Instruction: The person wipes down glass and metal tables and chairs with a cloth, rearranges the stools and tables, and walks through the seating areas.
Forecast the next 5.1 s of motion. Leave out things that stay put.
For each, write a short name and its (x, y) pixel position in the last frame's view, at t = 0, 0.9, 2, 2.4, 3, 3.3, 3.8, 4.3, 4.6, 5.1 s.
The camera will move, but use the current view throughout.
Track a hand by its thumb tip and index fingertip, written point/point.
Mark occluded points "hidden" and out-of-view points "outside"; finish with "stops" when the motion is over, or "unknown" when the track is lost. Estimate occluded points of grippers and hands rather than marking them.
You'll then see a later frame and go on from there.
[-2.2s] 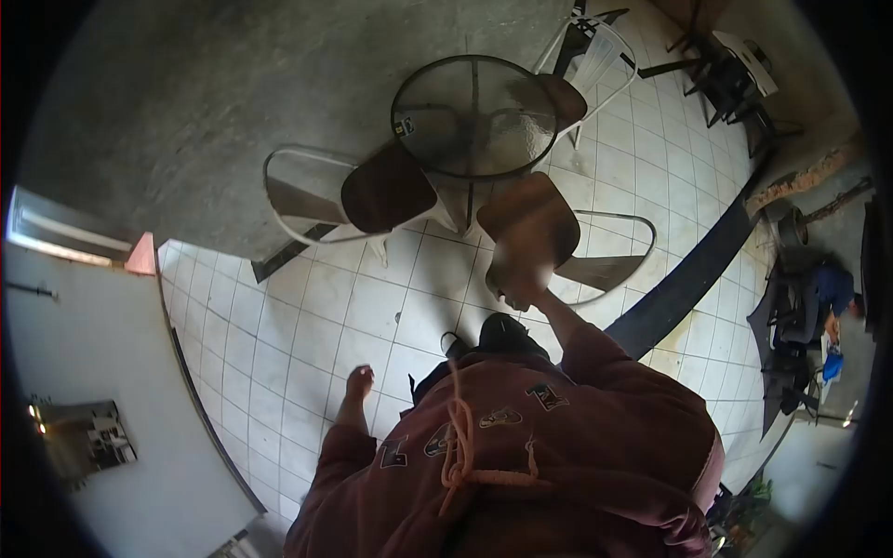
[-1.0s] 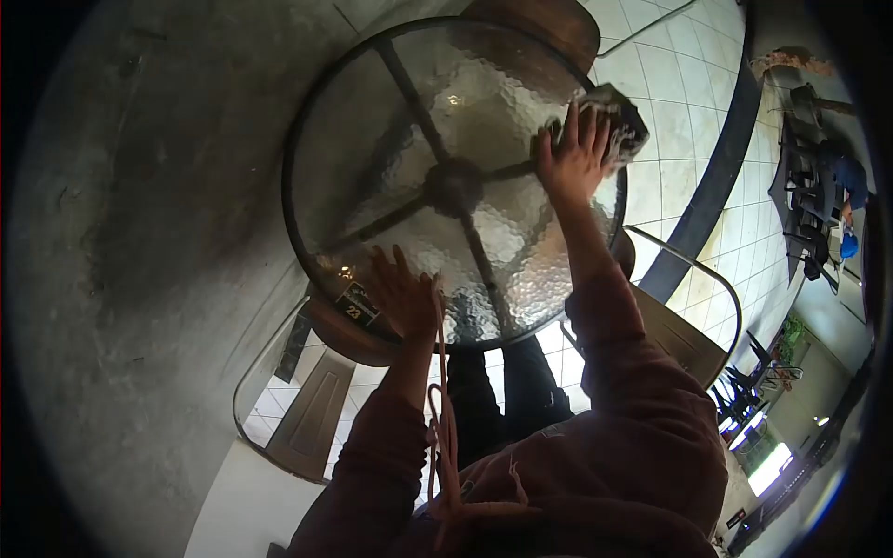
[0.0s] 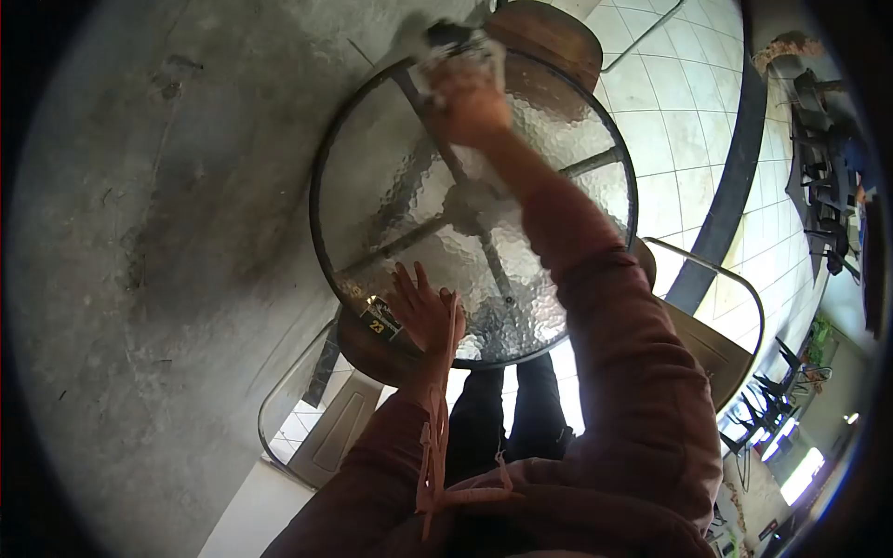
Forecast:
grey and black cleaning cloth: (460, 56) (445, 82) (588, 163) (383, 194) (632, 209) (626, 171) (637, 215) (414, 173) (535, 282) (410, 168)
left hand: (447, 287)/(419, 266) (442, 287)/(414, 267) (443, 290)/(415, 265) (450, 292)/(423, 268) (449, 292)/(425, 268) (454, 298)/(428, 273) (451, 293)/(425, 269) (439, 300)/(410, 281) (434, 300)/(407, 280) (423, 310)/(398, 290)
right hand: (433, 106)/(438, 75) (385, 133)/(401, 100) (515, 173)/(538, 144) (402, 244)/(390, 208) (583, 239)/(604, 208) (590, 197)/(613, 172) (577, 233)/(600, 203) (416, 256)/(407, 222) (510, 345)/(505, 320) (394, 219)/(386, 186)

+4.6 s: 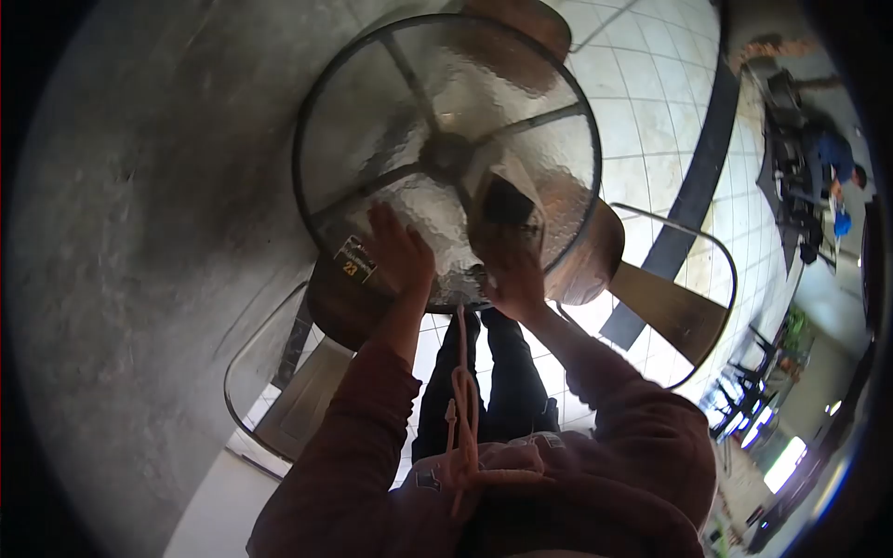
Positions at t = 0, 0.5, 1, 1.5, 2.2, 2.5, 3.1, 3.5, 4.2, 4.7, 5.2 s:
grey and black cleaning cloth: (507, 209) (393, 101) (455, 216) (555, 95) (318, 146) (422, 57) (562, 203) (411, 195) (604, 135) (608, 218) (594, 190)
left hand: (409, 228)/(384, 207) (398, 235)/(374, 215) (399, 232)/(367, 214) (421, 219)/(392, 198) (433, 220)/(402, 202) (422, 218)/(395, 198) (406, 228)/(380, 208) (359, 256)/(340, 234) (408, 235)/(389, 218) (443, 230)/(423, 215) (525, 265)/(512, 256)
right hand: (484, 274)/(479, 247) (374, 149)/(370, 118) (452, 282)/(442, 264) (503, 105)/(520, 81) (324, 205)/(307, 182) (388, 84)/(389, 57) (522, 226)/(530, 201) (398, 254)/(402, 229) (587, 147)/(590, 130) (583, 238)/(593, 224) (550, 211)/(564, 187)

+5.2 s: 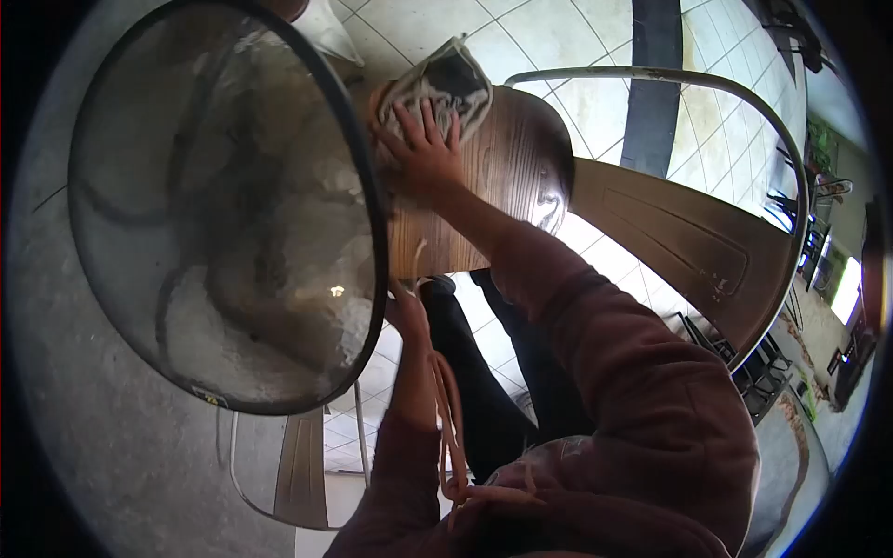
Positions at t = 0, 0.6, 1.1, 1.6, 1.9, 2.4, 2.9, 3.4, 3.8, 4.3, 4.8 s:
grey and black cleaning cloth: (442, 92) (513, 183) (548, 149) (391, 186) (354, 245) (277, 385) (252, 390) (243, 351) (275, 389) (285, 358) (223, 387)
left hand: (393, 274)/(375, 267) (390, 199)/(373, 191) (391, 202)/(381, 196) (388, 265)/(378, 259) (383, 389)/(377, 377) (284, 519)/(271, 526) (284, 531)/(274, 532) (289, 534)/(280, 529) (288, 534)/(283, 534) (285, 534)/(278, 528) (290, 540)/(281, 533)
right hand: (383, 177)/(379, 127) (470, 247)/(484, 200) (515, 177)/(548, 146) (402, 269)/(398, 249) (382, 309)/(379, 296) (281, 393)/(258, 370) (274, 418)/(256, 405) (253, 353)/(233, 346) (302, 408)/(282, 407) (308, 371)/(298, 365) (238, 400)/(230, 395)

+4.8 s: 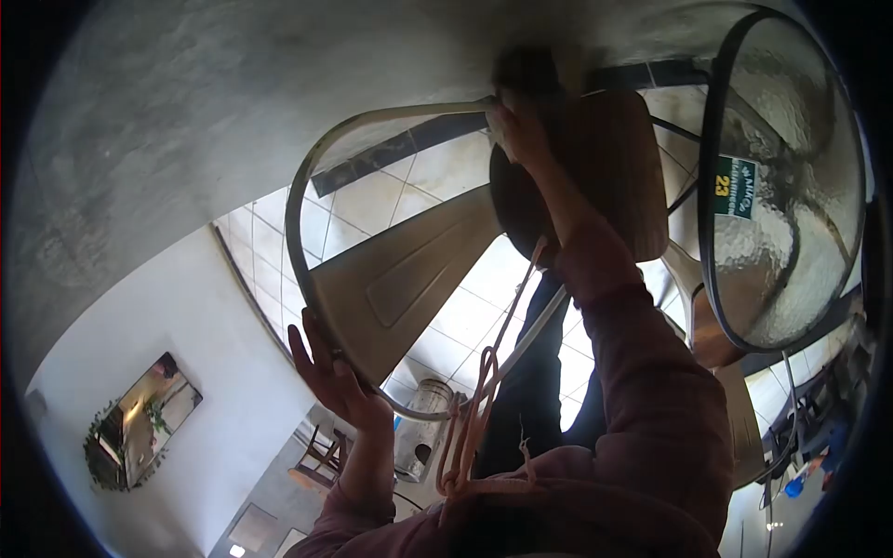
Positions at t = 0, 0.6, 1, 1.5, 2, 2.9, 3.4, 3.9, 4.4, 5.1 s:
grey and black cleaning cloth: (527, 84) (290, 238) (482, 183) (377, 378) (545, 266) (654, 483) (663, 555) (699, 553) (772, 513) hidden
left hand: (324, 367)/(299, 327) (297, 422)/(261, 362) (301, 403)/(269, 352) (297, 404)/(267, 351) (345, 427)/(293, 368) (568, 530)/(577, 535) (610, 514)/(622, 508) (695, 537)/(702, 532) (765, 520)/(772, 508) (826, 445)/(827, 435)
right hand: (502, 109)/(501, 92) (329, 336)/(303, 326) (468, 231)/(467, 213) (435, 438)/(418, 420) (566, 295)/(559, 285) (670, 481)/(664, 476) outside/(672, 550) (706, 556)/(709, 550) (772, 517)/(777, 509) unknown

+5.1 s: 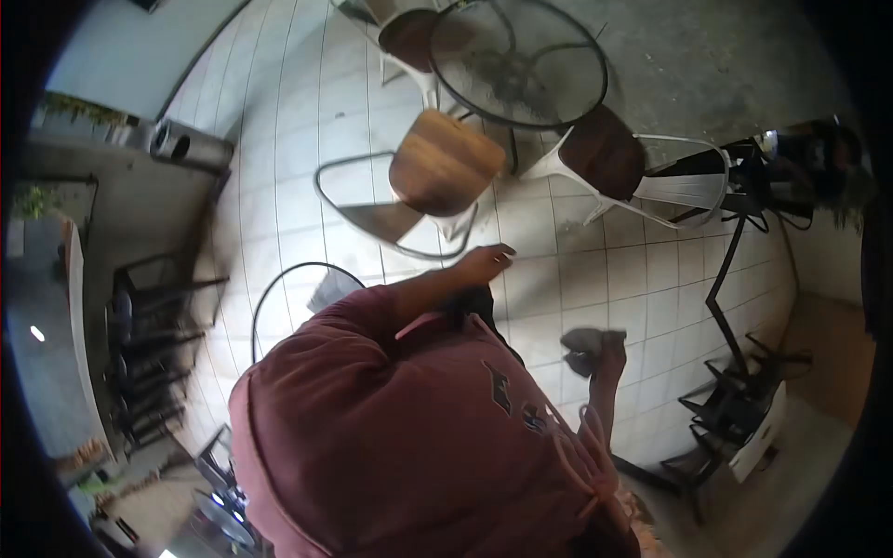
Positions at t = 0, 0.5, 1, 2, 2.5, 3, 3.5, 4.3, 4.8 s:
grey and black cleaning cloth: (585, 350) (607, 203) (625, 148) (628, 149) (625, 160) (636, 126) (709, 153) (639, 180) (645, 176)
left hand: (509, 265)/(511, 258) (565, 236)/(561, 231) (629, 230)/(623, 232) (652, 205)/(643, 209) (652, 209)/(650, 206) (653, 209)/(652, 207) (654, 210)/(656, 208) (654, 211)/(649, 207) (654, 214)/(648, 210)
right hand: (607, 338)/(606, 334) (624, 200)/(627, 192) (631, 143)/(633, 139) (624, 164)/(619, 146) (638, 184)/(624, 174) (643, 129)/(635, 120) (715, 157)/(711, 147) (649, 198)/(643, 194) (647, 191)/(644, 187)

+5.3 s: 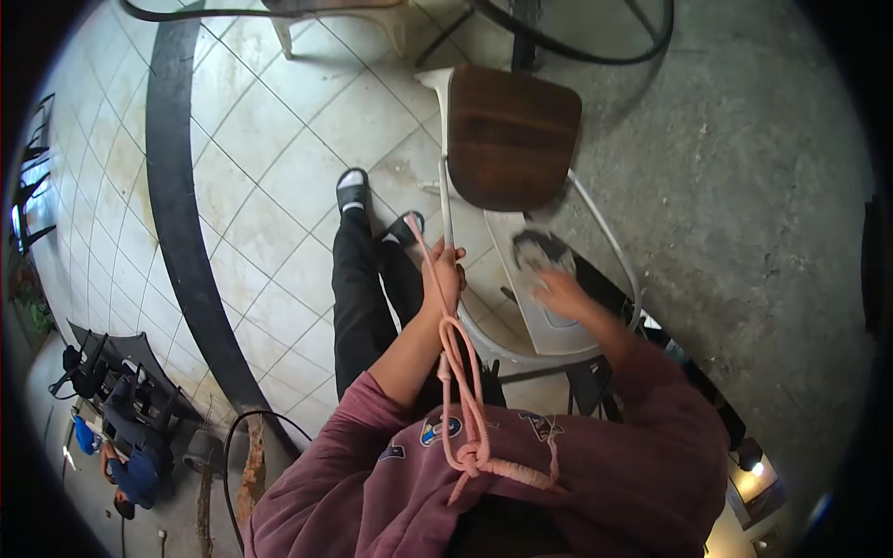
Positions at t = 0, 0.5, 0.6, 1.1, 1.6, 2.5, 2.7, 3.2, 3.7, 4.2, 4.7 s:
grey and black cleaning cloth: (543, 259) (454, 313) (445, 300) (437, 257) (435, 173) (444, 277) (491, 318) (541, 330) (608, 316) (580, 276) (530, 228)
left hand: (451, 248)/(457, 239) (410, 237)/(451, 233) (408, 236)/(444, 230) (397, 273)/(411, 257) (450, 289)/(468, 282) (388, 251)/(398, 244) (452, 243)/(446, 233) (474, 261)/(456, 237) (478, 259)/(462, 236) (477, 261)/(459, 234) (468, 254)/(451, 237)
right hand: (533, 292)/(532, 275) (451, 333)/(456, 285) (442, 325)/(453, 275) (431, 249)/(446, 209) (434, 191)/(431, 170) (440, 273)/(440, 260) (478, 359)/(469, 345) (553, 383)/(547, 381) (600, 373)/(600, 373) (573, 293)/(564, 278) (512, 238)/(514, 228)

